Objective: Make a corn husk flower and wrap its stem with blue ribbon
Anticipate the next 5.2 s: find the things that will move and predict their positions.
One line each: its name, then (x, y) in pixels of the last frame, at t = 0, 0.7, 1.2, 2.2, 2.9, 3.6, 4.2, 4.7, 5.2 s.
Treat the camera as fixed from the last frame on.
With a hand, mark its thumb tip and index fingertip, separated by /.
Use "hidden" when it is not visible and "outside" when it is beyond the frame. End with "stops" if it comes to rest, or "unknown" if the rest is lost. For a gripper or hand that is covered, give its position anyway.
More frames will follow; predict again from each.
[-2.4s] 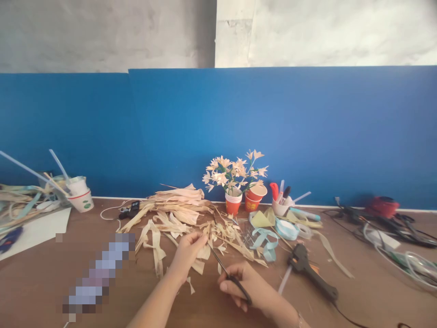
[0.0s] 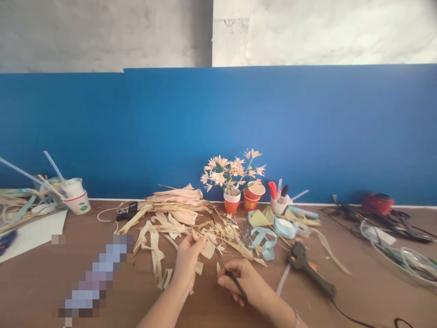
black-handled scissors: (227, 271) (226, 270) (240, 253) (238, 257) (240, 252) (226, 270) stops
short corn husk piece: (207, 245) (207, 248) (218, 262) (202, 247) (218, 258) (208, 246) stops
left hand: (209, 236)/(206, 237) (210, 236)/(207, 238) (222, 249)/(221, 245) (206, 233)/(200, 245) (225, 250)/(225, 251) (213, 238)/(212, 238) (212, 238)/(211, 237) (209, 237)/(208, 241) (207, 234)/(206, 243)
right hand: (216, 280)/(220, 283) (216, 281)/(220, 283) (223, 261)/(229, 247) (233, 269)/(230, 253) (226, 256)/(229, 248) (216, 274)/(213, 278) (215, 274)/(215, 281) (216, 275)/(217, 283) (215, 278)/(217, 286)

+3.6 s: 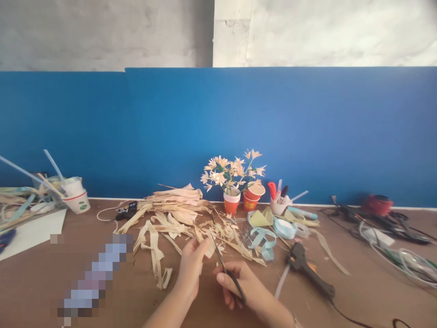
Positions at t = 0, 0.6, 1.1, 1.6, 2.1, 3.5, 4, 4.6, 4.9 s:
black-handled scissors: (225, 270) (225, 269) (225, 269) (226, 271) (225, 274) (224, 280) (224, 280) stops
left hand: (213, 238)/(212, 238) (212, 238)/(211, 237) (209, 237)/(208, 241) (206, 234)/(206, 242) (207, 234)/(206, 241) (207, 235)/(203, 244) (207, 234)/(202, 244) stops
right hand: (215, 274)/(213, 278) (215, 274)/(214, 281) (215, 275)/(216, 283) (214, 278)/(216, 286) (215, 283)/(218, 293) (216, 292)/(217, 299) (216, 292)/(217, 297) (216, 288)/(219, 295) (215, 288)/(218, 296)

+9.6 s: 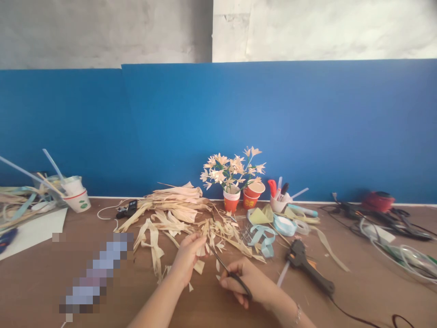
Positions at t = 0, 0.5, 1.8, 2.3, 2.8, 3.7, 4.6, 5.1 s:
black-handled scissors: (229, 272) (230, 271) (229, 260) (226, 268) (226, 267) (227, 269) (228, 272) (228, 273)
right hand: (219, 283)/(223, 289) (220, 282)/(222, 286) (219, 266)/(218, 270) (215, 274)/(217, 284) (216, 273)/(218, 283) (216, 275)/(218, 285) (217, 281)/(220, 290) (218, 285)/(221, 290)

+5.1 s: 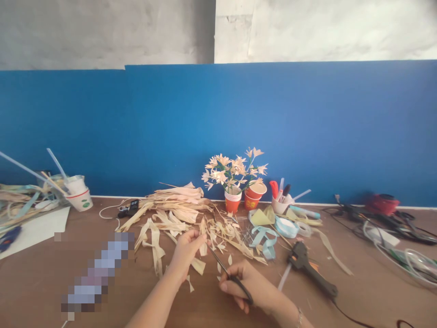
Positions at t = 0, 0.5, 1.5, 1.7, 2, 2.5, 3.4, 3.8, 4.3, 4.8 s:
black-handled scissors: (229, 274) (229, 275) (235, 257) (235, 255) (234, 254) (234, 257) (238, 255) (226, 262) (223, 273) (223, 272)
long tapered corn husk strip: (173, 241) (173, 241) (178, 246) (183, 251) (211, 240) (217, 233) (219, 239) (212, 239) (183, 231) (186, 233)
left hand: (208, 234)/(205, 241) (210, 235)/(206, 241) (187, 263)/(200, 260) (190, 259)/(200, 260) (208, 258)/(221, 262) (229, 252)/(222, 255) (233, 258)/(228, 256) (222, 241)/(220, 260) (194, 227)/(195, 241) (199, 230)/(200, 242)
right hand: (219, 286)/(222, 292) (219, 286)/(222, 292) (224, 261)/(225, 265) (224, 258)/(224, 262) (224, 255)/(224, 264) (221, 260)/(226, 267) (228, 261)/(232, 272) (215, 267)/(220, 273) (216, 284)/(217, 288) (213, 278)/(217, 288)

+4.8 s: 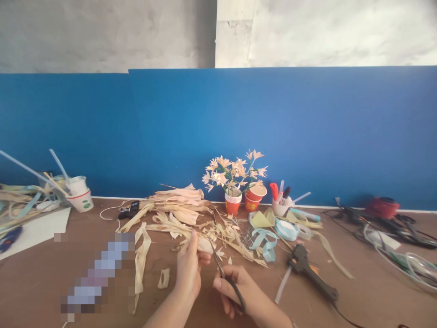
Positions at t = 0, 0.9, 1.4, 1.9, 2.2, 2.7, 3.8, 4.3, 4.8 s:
black-handled scissors: (223, 274) (225, 275) (227, 279) (228, 282) (227, 286) (227, 287) (227, 281) (227, 279) (227, 277)
long tapered corn husk strip: (186, 234) (191, 231) (197, 230) (200, 231) (198, 230) (197, 230) (190, 230) stops
right hand: (213, 280)/(217, 291) (214, 281)/(221, 293) (217, 295)/(226, 298) (219, 298)/(225, 301) (219, 302)/(225, 306) (218, 300)/(226, 306) (218, 295)/(225, 298) (217, 290)/(224, 296) (217, 288)/(223, 294)

